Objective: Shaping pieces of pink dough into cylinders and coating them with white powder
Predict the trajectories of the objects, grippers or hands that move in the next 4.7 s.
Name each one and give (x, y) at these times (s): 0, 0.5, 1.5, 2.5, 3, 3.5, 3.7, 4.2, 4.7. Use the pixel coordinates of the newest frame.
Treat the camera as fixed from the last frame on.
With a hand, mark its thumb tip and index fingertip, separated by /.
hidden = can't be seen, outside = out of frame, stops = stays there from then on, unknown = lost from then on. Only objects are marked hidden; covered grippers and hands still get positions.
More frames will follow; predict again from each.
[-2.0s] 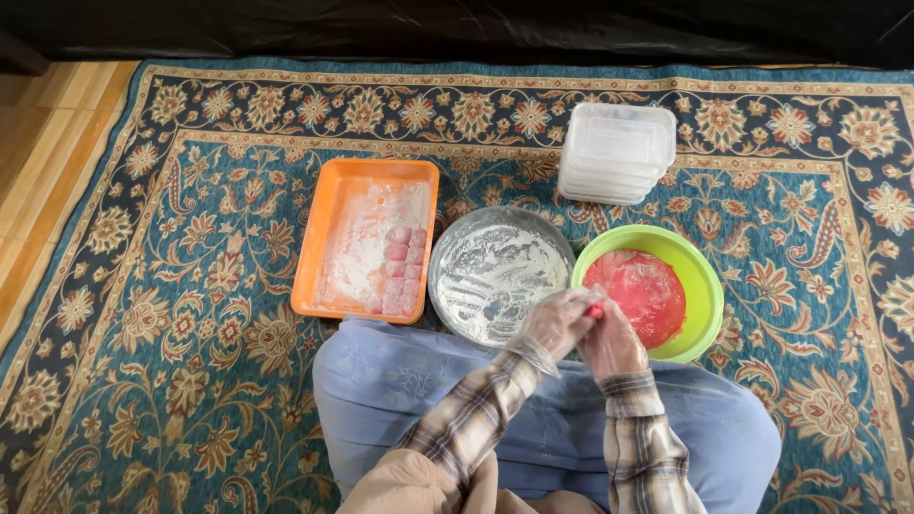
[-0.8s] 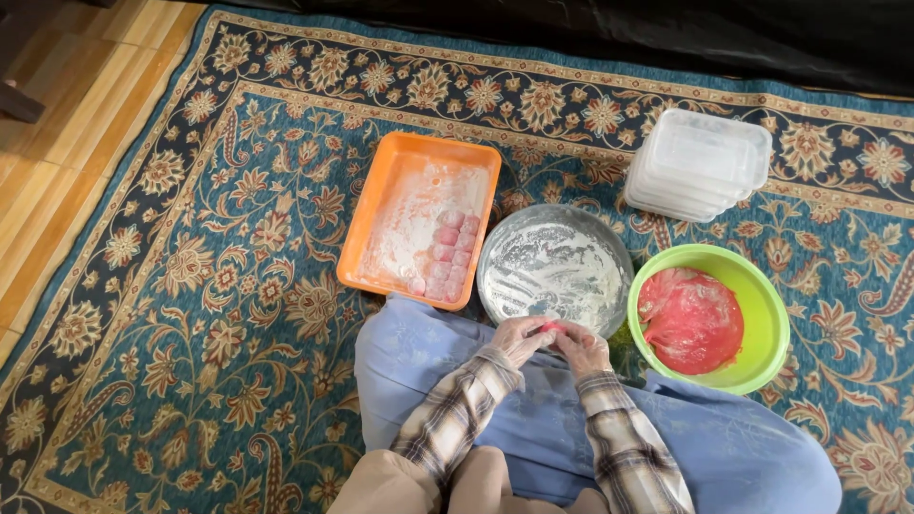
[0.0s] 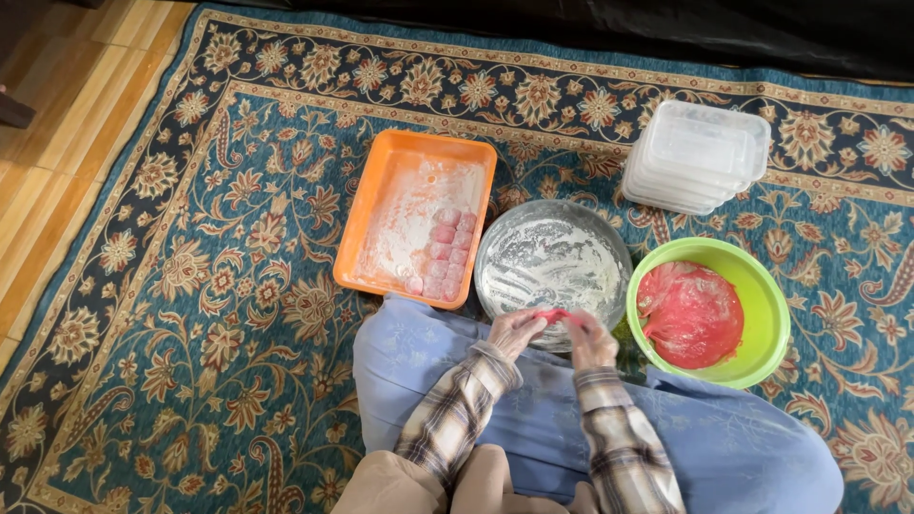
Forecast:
right hand: (573, 322)/(578, 311) (568, 330)/(581, 306) (599, 336)/(575, 334) (567, 335)/(567, 329) (674, 316)/(681, 309) (648, 311)/(647, 317) (644, 311)/(645, 317) (669, 300)/(675, 296) (537, 336)/(538, 310)

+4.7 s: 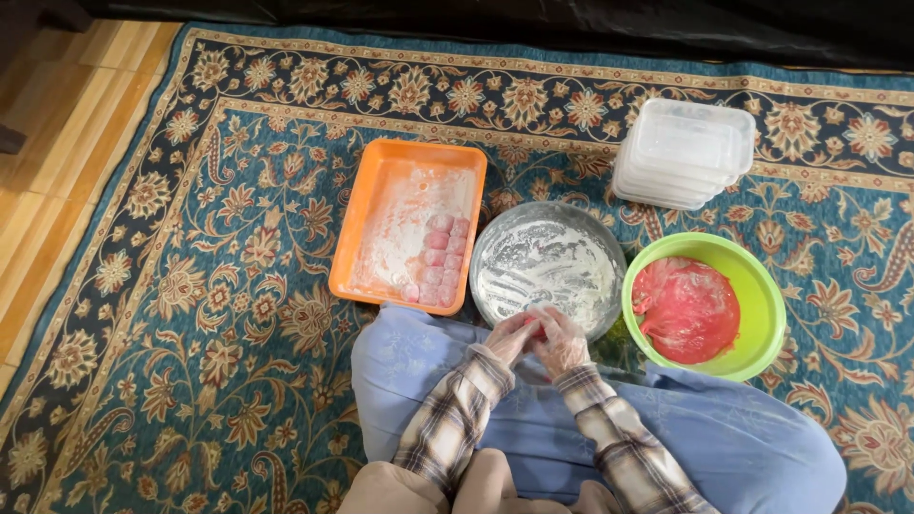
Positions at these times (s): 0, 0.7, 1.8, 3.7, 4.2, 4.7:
small piece of pink dough: (534, 326) (553, 325) (570, 312) (543, 321) (492, 288) (516, 297)
left hand: (547, 318)/(548, 313) (552, 336)/(556, 326) (577, 356)/(571, 339) (551, 328)/(542, 309) (489, 282)/(490, 281) (515, 294)/(515, 288)
right hand: (531, 335)/(531, 308) (553, 328)/(550, 315) (578, 313)/(574, 303) (571, 330)/(558, 321) (509, 329)/(517, 313) (533, 298)/(529, 290)

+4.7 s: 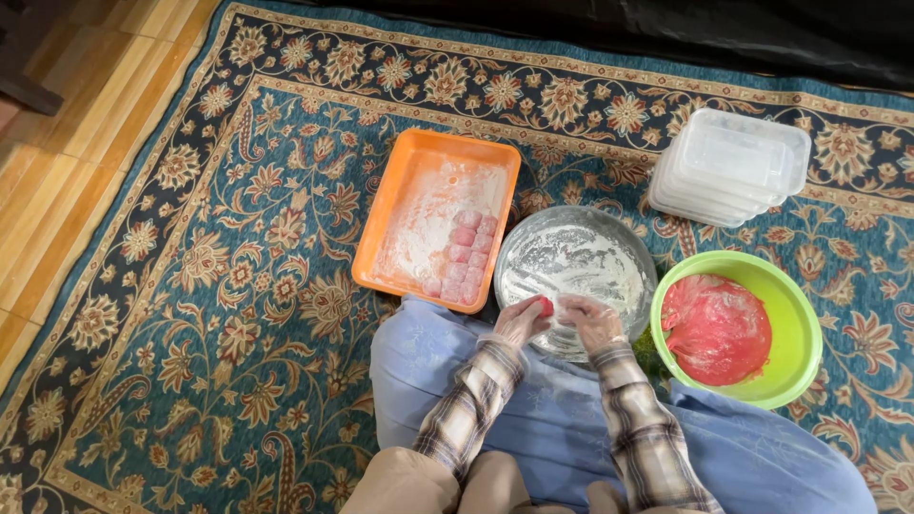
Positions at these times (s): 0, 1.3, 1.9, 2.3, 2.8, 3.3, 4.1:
small piece of pink dough: (544, 307) (557, 314) (560, 325) (561, 329) (573, 321) (553, 314) (576, 331)
left hand: (545, 304)/(544, 298) (568, 326)/(563, 308) (572, 323)/(565, 317) (565, 320)/(561, 321) (558, 313)/(555, 315) (566, 318)/(561, 314) (563, 323)/(557, 324)
right hand: (564, 310)/(560, 302) (588, 343)/(568, 321) (552, 344)/(568, 299) (570, 327)/(573, 321) (595, 322)/(601, 320) (563, 334)/(561, 316) (587, 334)/(591, 327)

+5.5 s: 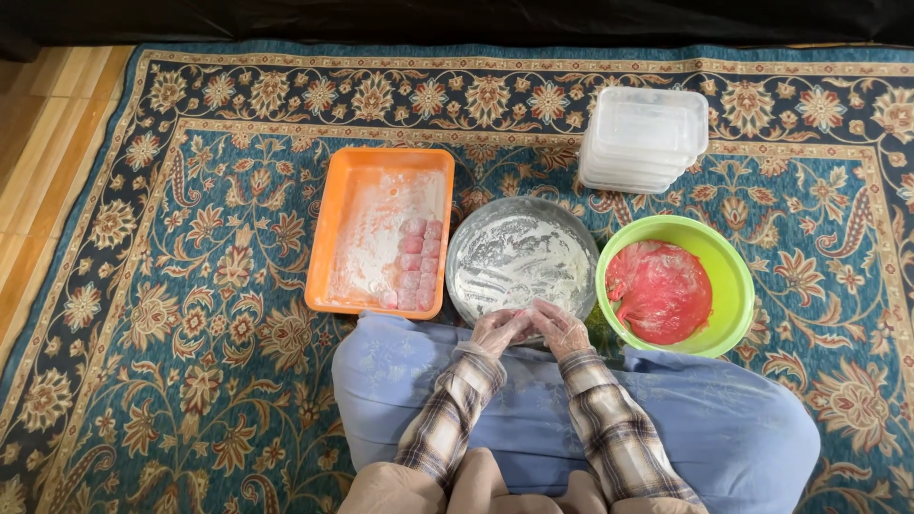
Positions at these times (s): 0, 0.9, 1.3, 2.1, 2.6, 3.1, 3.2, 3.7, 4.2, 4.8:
left hand: (536, 312)/(533, 313) (524, 306)/(515, 306) (525, 308)/(521, 309) (523, 311)/(518, 313) (529, 306)/(522, 304) (522, 307)/(518, 303) (527, 310)/(522, 308) (521, 310)/(515, 312) (526, 308)/(518, 306) (530, 308)/(530, 309)
right hand: (531, 316)/(536, 303) (566, 304)/(566, 302) (530, 330)/(520, 310) (549, 317)/(551, 310) (553, 315)/(553, 308) (534, 324)/(545, 295) (536, 323)/(550, 295) (541, 316)/(549, 310) (550, 314)/(557, 305) (537, 329)/(528, 309)

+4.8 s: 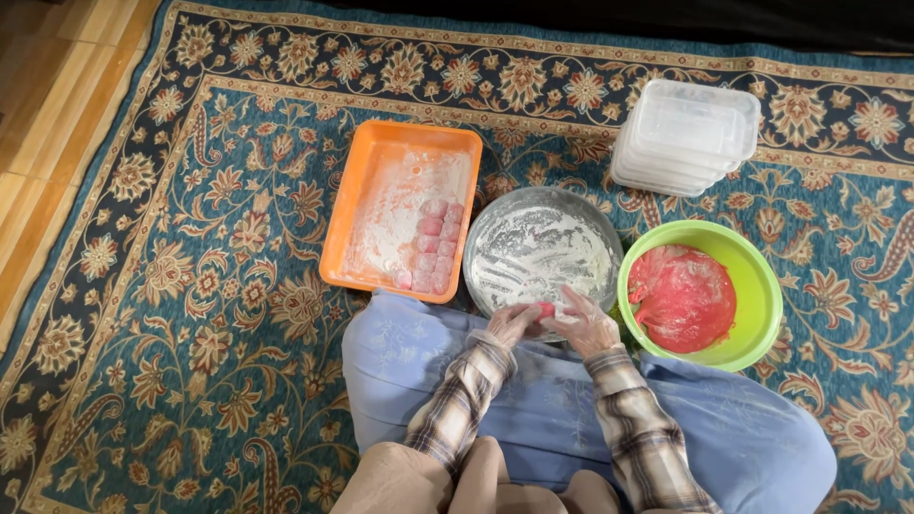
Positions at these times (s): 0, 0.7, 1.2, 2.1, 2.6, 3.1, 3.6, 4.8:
left hand: (549, 304)/(548, 304) (528, 296)/(520, 301) (549, 307)/(546, 301) (534, 303)/(530, 305) (551, 306)/(545, 299) (540, 300)/(543, 300) (543, 308)/(539, 309) (537, 301)/(537, 298)
right hand: (552, 325)/(545, 304) (576, 309)/(581, 298) (542, 321)/(543, 302) (565, 312)/(570, 307) (560, 310)/(565, 302) (570, 314)/(562, 305) (548, 314)/(551, 304) (553, 331)/(551, 293)

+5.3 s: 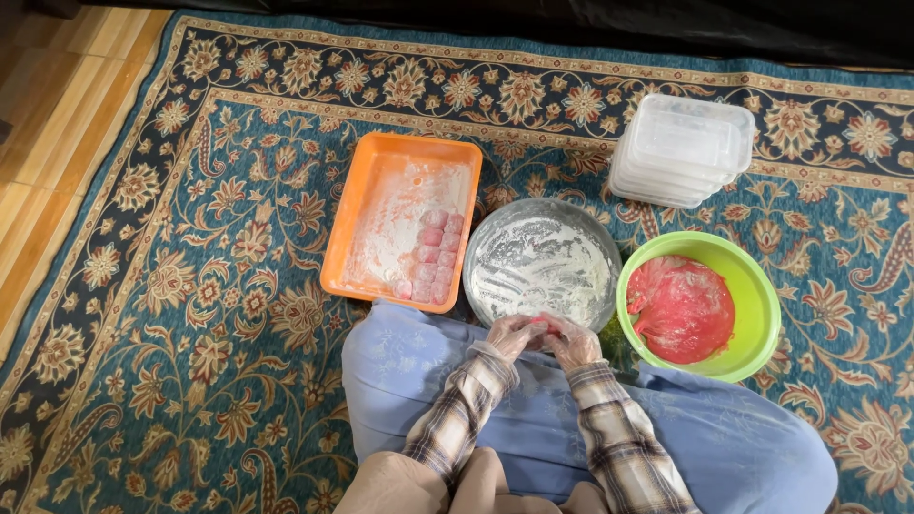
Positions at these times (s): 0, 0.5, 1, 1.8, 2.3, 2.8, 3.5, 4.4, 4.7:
small piece of pink dough: (546, 324) (549, 317) (546, 312) (543, 324) (549, 315) (542, 306) (542, 322) (546, 315) (531, 307)
left hand: (555, 326)/(549, 325) (531, 308)/(526, 312) (557, 328)/(550, 317) (555, 320)/(552, 325) (533, 311)/(526, 313) (543, 320)/(537, 306) (551, 316)/(549, 315) (550, 316)/(545, 310) (539, 313)/(533, 308)
right hand: (542, 335)/(541, 315) (576, 318)/(582, 310) (544, 334)/(547, 312) (537, 332)/(539, 313) (576, 318)/(583, 310) (556, 316)/(550, 316) (535, 333)/(542, 303) (555, 328)/(559, 316) (571, 316)/(569, 313)

